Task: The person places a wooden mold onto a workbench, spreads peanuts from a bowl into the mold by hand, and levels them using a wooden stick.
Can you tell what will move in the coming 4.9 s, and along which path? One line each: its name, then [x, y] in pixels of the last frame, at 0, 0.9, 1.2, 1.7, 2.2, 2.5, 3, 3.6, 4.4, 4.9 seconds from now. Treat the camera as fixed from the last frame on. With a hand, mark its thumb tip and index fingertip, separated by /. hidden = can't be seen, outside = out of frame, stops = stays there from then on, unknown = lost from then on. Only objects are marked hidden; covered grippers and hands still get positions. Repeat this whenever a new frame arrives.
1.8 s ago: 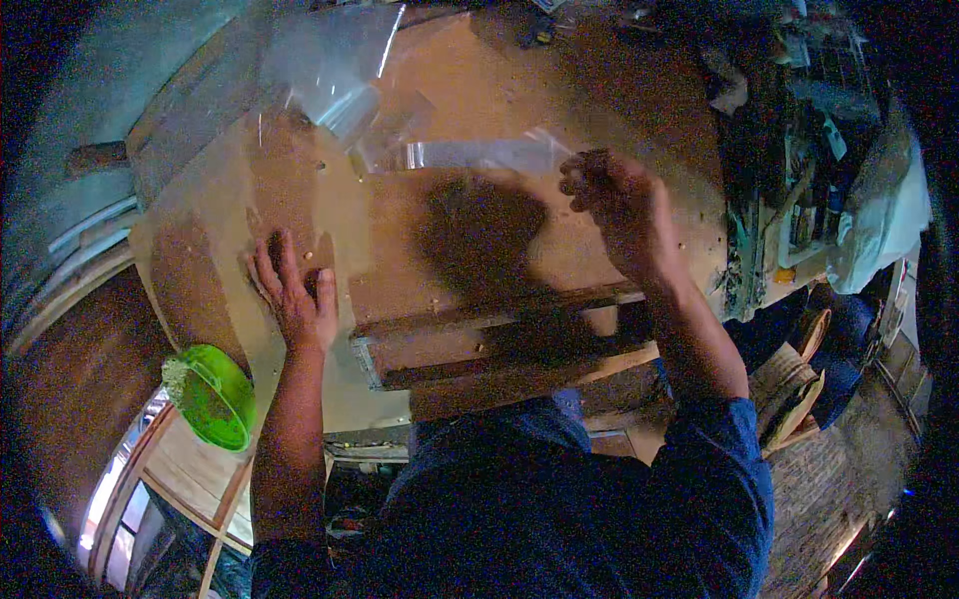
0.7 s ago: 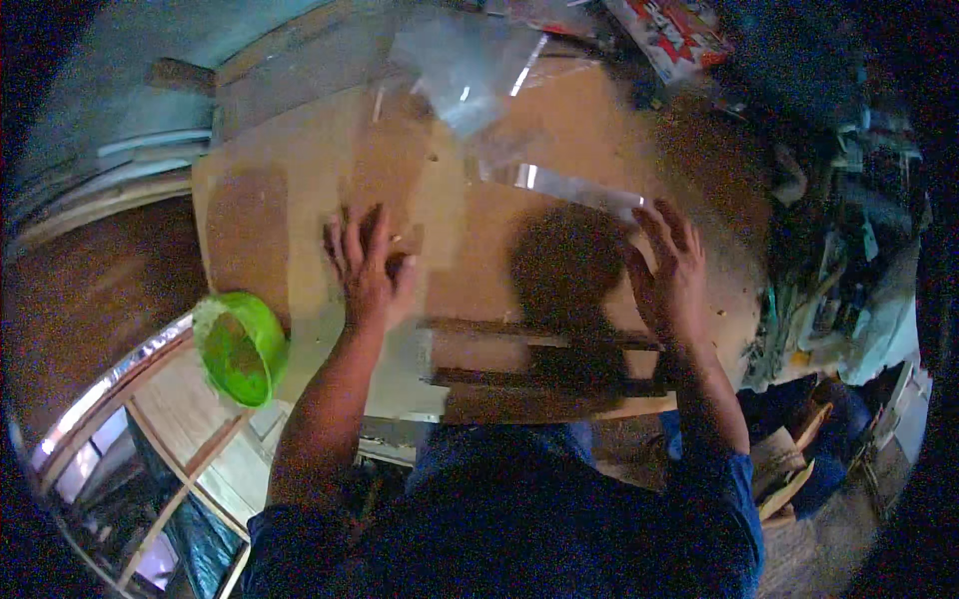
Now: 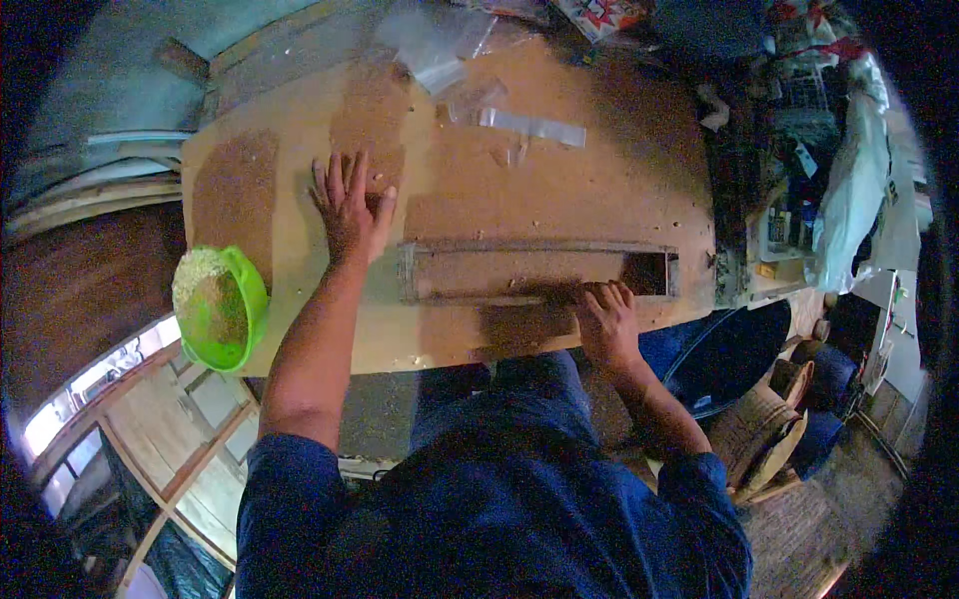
rectangular wooden mold frame: [539, 271] [650, 281] [637, 272] [636, 254] [629, 248] [628, 251] [617, 260] [604, 227] [283, 377] [283, 377]
left hand: [391, 191]/[365, 153] [485, 270]/[485, 243] [479, 254]/[477, 246] [476, 255]/[473, 246] [493, 290]/[491, 282] [501, 293]/[498, 284] [497, 325]/[492, 323] [437, 367]/[438, 365] [485, 348]/[481, 349] [526, 366]/[528, 353]
right hand: [580, 314]/[582, 295] [672, 358]/[681, 339] [671, 346]/[674, 327] [673, 329]/[676, 316] [670, 328]/[673, 306] [668, 332]/[671, 307] [655, 321]/[657, 304] [635, 264]/[636, 245] [626, 300]/[634, 287] [520, 321]/[494, 322]

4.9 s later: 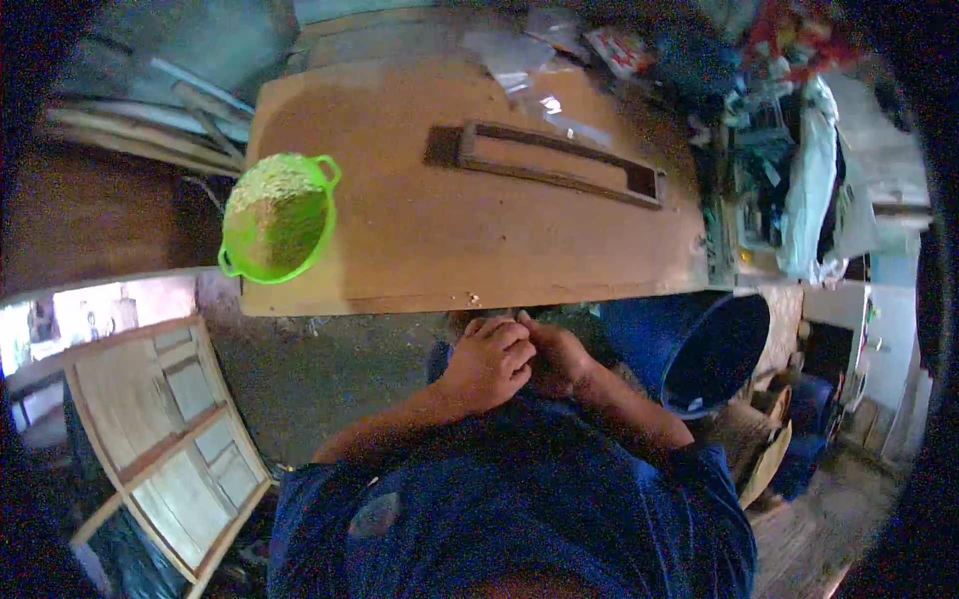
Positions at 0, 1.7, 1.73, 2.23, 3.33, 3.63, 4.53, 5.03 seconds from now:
green plastic basket of peanuts: [279, 219] [279, 219] [279, 219] [279, 219] [279, 219] [279, 219] [309, 494] [290, 483]
left hand: [526, 366]/[528, 353] [368, 433]/[359, 420] [377, 431]/[367, 417] [409, 446]/[396, 435] [456, 499]/[451, 494] [462, 505]/[461, 502] [469, 515]/[470, 514] [476, 506]/[481, 502]
right hand: [521, 320]/[494, 322] [591, 230]/[582, 231] [608, 215]/[597, 215] [567, 171]/[571, 161] [401, 341]/[391, 335] [373, 453]/[353, 449] [328, 474]/[315, 476] [310, 471]/[291, 469]

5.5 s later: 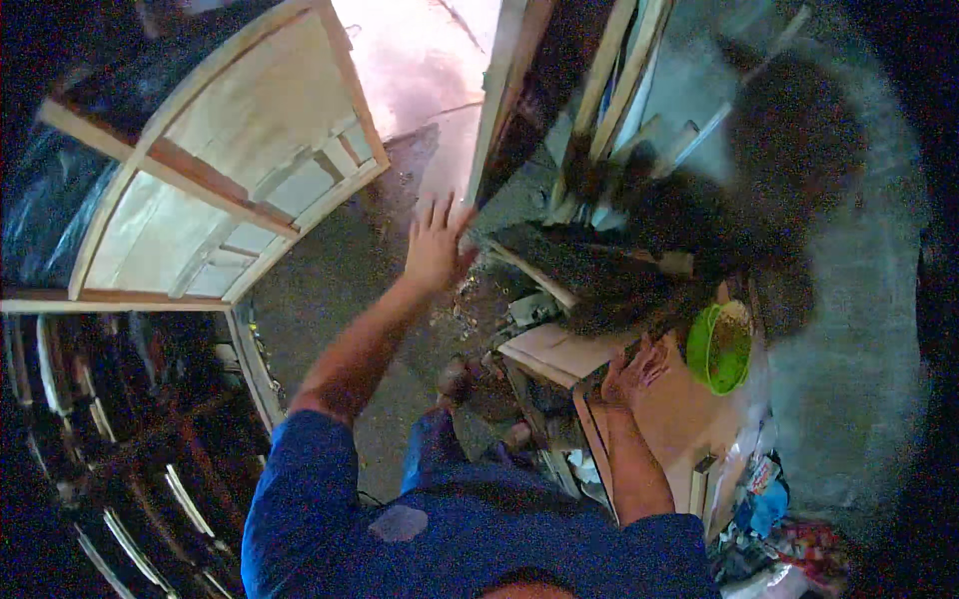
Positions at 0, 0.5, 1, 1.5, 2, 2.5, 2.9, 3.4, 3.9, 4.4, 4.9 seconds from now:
dark weathered wooden board: [577, 277] [577, 277] [577, 277] [577, 277] [568, 280] [487, 290] [428, 326] [438, 332] [462, 360] [543, 395] [578, 485]
brown plywood door: [524, 82] [511, 78] [459, 94] [453, 69] stops
left hand: [473, 249]/[471, 208] [498, 154]/[505, 117] [445, 141]/[445, 106] [523, 296]/[510, 273] [558, 308]/[542, 293] [463, 330]/[456, 312] [394, 353]/[396, 354] [378, 409]/[386, 403] [377, 472]/[379, 451] [338, 490]/[349, 469] [320, 458]/[329, 407]
right hand: [616, 348]/[647, 334] [617, 363]/[640, 345] [615, 372]/[638, 353] [607, 379]/[634, 356] [606, 382]/[632, 363] [601, 374]/[632, 355] [606, 363]/[634, 346] [621, 349]/[643, 335] [554, 390]/[545, 368] [620, 467]/[611, 440] [608, 551]/[593, 521]

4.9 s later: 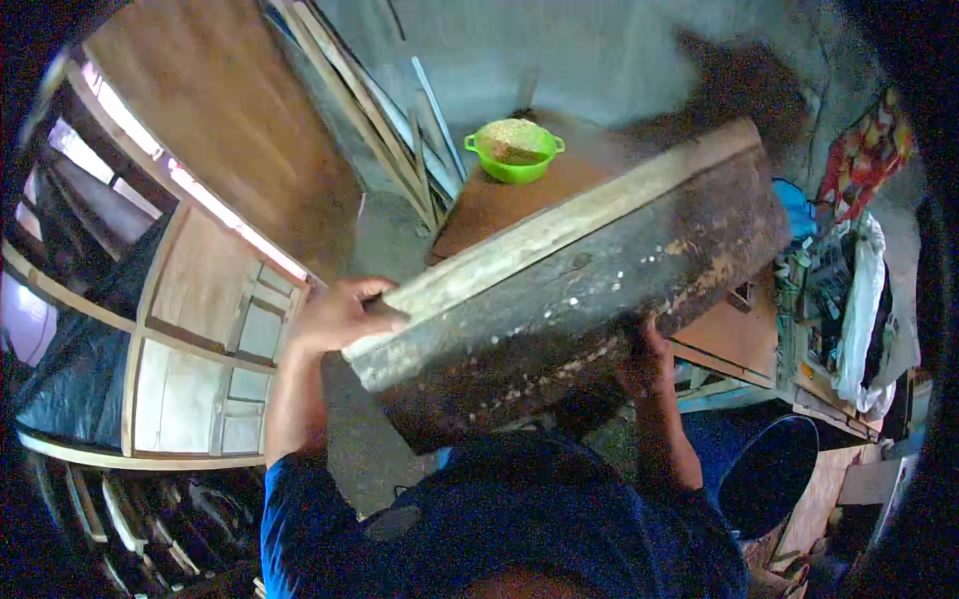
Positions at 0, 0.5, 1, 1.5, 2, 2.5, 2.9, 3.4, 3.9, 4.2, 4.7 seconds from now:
rectangular wooden mold frame: [742, 297] [742, 297] [742, 297] [742, 297] [742, 297] [742, 297] [742, 297] [742, 297] [660, 272] [649, 275] [628, 295]
dark weathered wooden board: [577, 285] [584, 321] [587, 343] [595, 350] [613, 342] [612, 345] [622, 340] [642, 326] stops
left hand: [403, 325]/[395, 302] [398, 262]/[386, 236] [425, 252]/[419, 243] [444, 253]/[438, 247] [496, 249]/[486, 237] [505, 257]/[499, 243] [508, 251]/[494, 235] [506, 307]/[481, 273] [517, 307]/[490, 268] [518, 310]/[493, 271] [524, 307]/[502, 270]
right hand: [646, 313]/[621, 314] [648, 363]/[623, 366] [624, 391]/[602, 389] [620, 380]/[597, 377] [635, 378]/[616, 377] [642, 378]/[624, 377] [634, 377]/[615, 379] [679, 321]/[687, 304] [680, 301]/[678, 286] [678, 315]/[674, 295] [646, 345]/[649, 320]

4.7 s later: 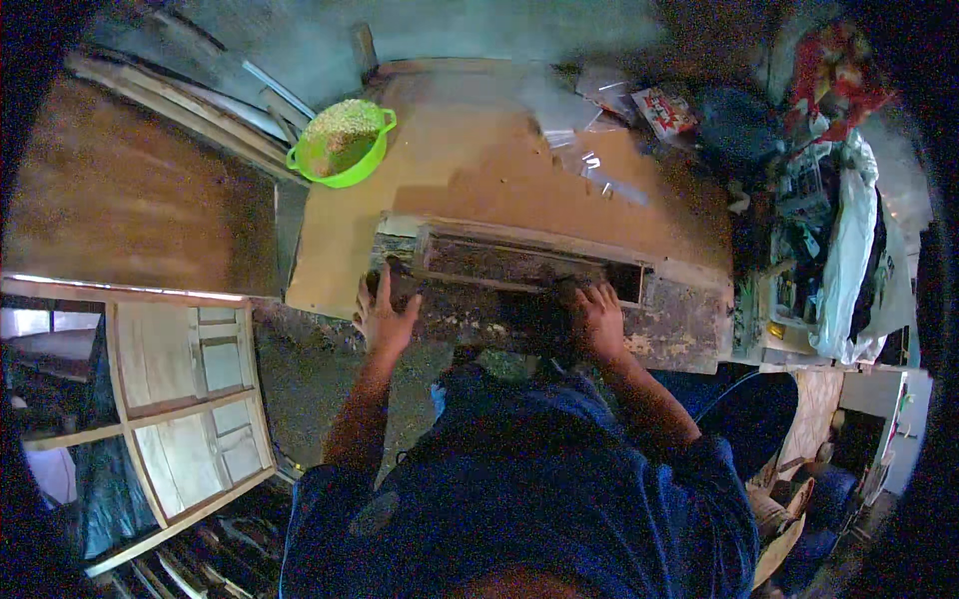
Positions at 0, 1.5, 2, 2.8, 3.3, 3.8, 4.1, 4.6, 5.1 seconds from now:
clear plastic sheet: [562, 115] [562, 115] [562, 115] [562, 115] [562, 115] [562, 115] [562, 115] [554, 102] [544, 86]
left hand: [418, 299]/[384, 265] [431, 285]/[409, 265] [432, 287]/[410, 275] [434, 287]/[405, 268] [432, 290]/[404, 271] [434, 296]/[403, 269] [434, 303]/[407, 267] [440, 301]/[411, 266] [443, 299]/[415, 266]
right hand: [577, 314]/[577, 285] [636, 306]/[662, 284] [635, 309]/[660, 288] [638, 308]/[663, 290] [640, 229]/[656, 215] [574, 148]/[586, 130] [537, 130]/[546, 106] [518, 121]/[517, 109] [525, 84]/[526, 82]

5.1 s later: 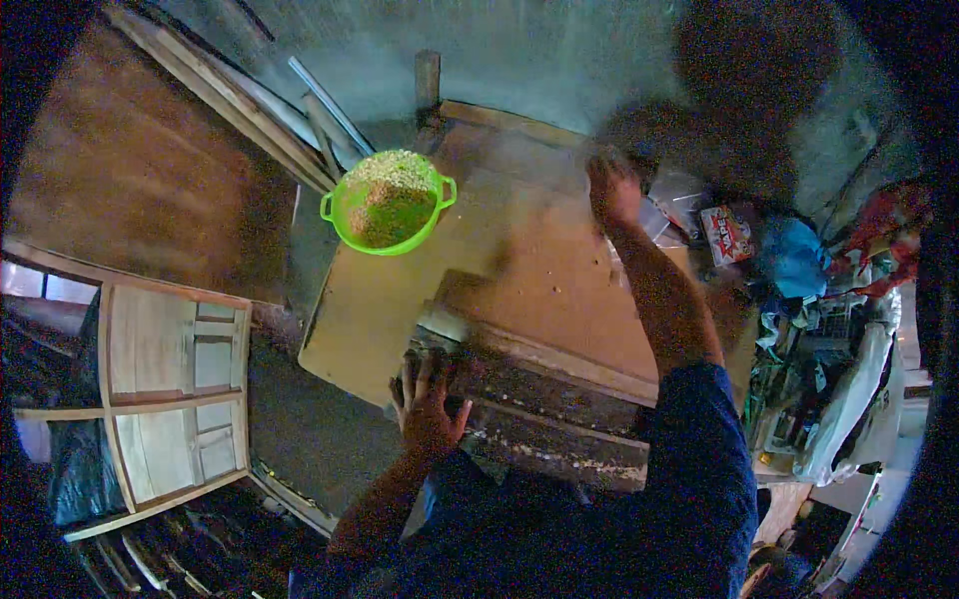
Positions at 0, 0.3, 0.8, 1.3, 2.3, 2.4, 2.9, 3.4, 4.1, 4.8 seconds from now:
clear plastic sheet: [622, 195] [631, 239] [636, 411] [637, 462] [610, 505] [601, 494] [568, 489] [577, 425] [565, 392] [556, 401]
left hand: [467, 400]/[445, 362] [464, 398]/[440, 356] [529, 442]/[505, 390] [588, 466]/[607, 453] [556, 508]/[580, 498] [564, 514]/[580, 506] [553, 512]/[558, 500] [476, 391]/[476, 378] [475, 408]/[482, 398] [471, 433]/[474, 390]
right hand: [596, 175]/[597, 172] [662, 218]/[662, 208] [718, 427]/[714, 417] [712, 486]/[713, 480] [656, 544]/[690, 529] [610, 544]/[623, 528] [605, 520]/[599, 507] [706, 422]/[709, 414] [638, 450]/[642, 438] [609, 459]/[643, 432]

